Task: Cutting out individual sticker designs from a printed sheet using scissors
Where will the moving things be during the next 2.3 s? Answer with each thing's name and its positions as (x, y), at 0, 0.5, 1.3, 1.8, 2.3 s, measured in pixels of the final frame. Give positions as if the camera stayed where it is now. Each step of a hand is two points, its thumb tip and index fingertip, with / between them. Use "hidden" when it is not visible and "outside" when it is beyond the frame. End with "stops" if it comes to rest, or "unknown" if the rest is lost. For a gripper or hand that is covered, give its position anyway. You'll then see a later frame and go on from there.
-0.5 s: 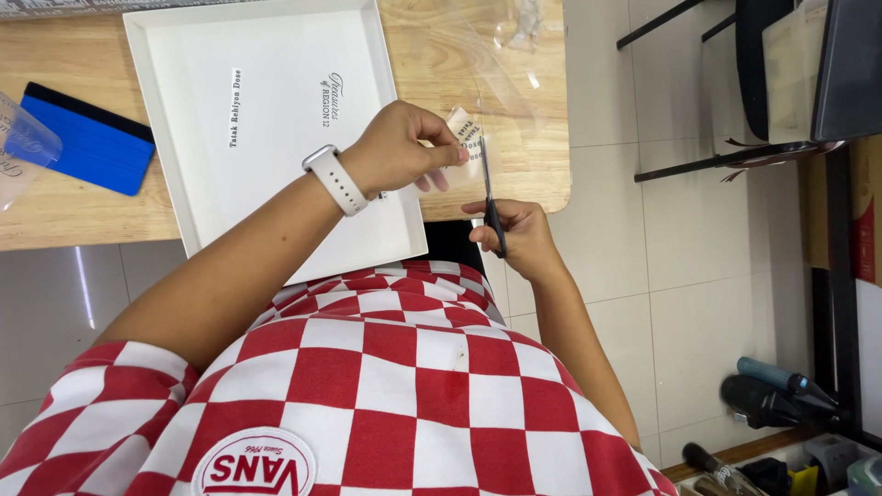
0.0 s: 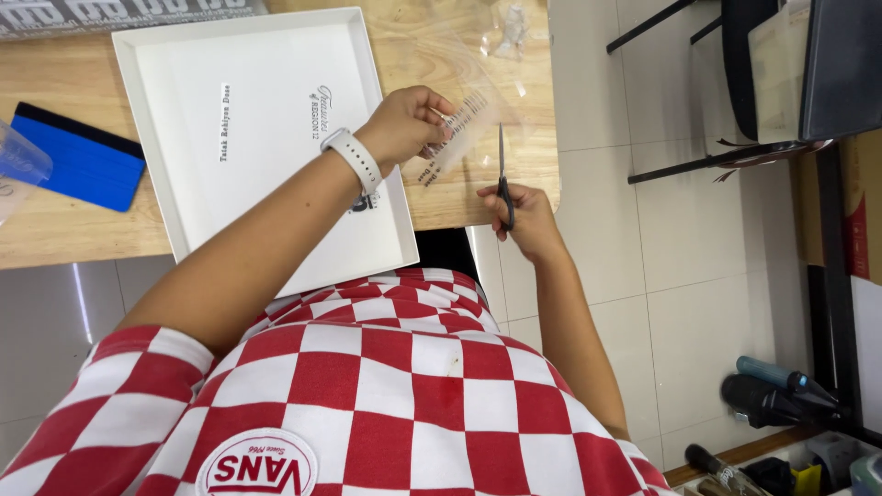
black-handled scissors: (503, 186) (482, 190) stops
clear sticker sheet with black text: (460, 124) (463, 118) (463, 117) (467, 124) (475, 137)
left hand: (448, 136)/(451, 116) (471, 138)/(460, 120) (471, 137)/(457, 119) (471, 117)/(463, 121) (479, 131)/(473, 136)
right hand: (484, 198)/(480, 196) (460, 210)/(457, 199) (459, 214)/(460, 196) (462, 217)/(464, 200) (468, 209)/(465, 198)

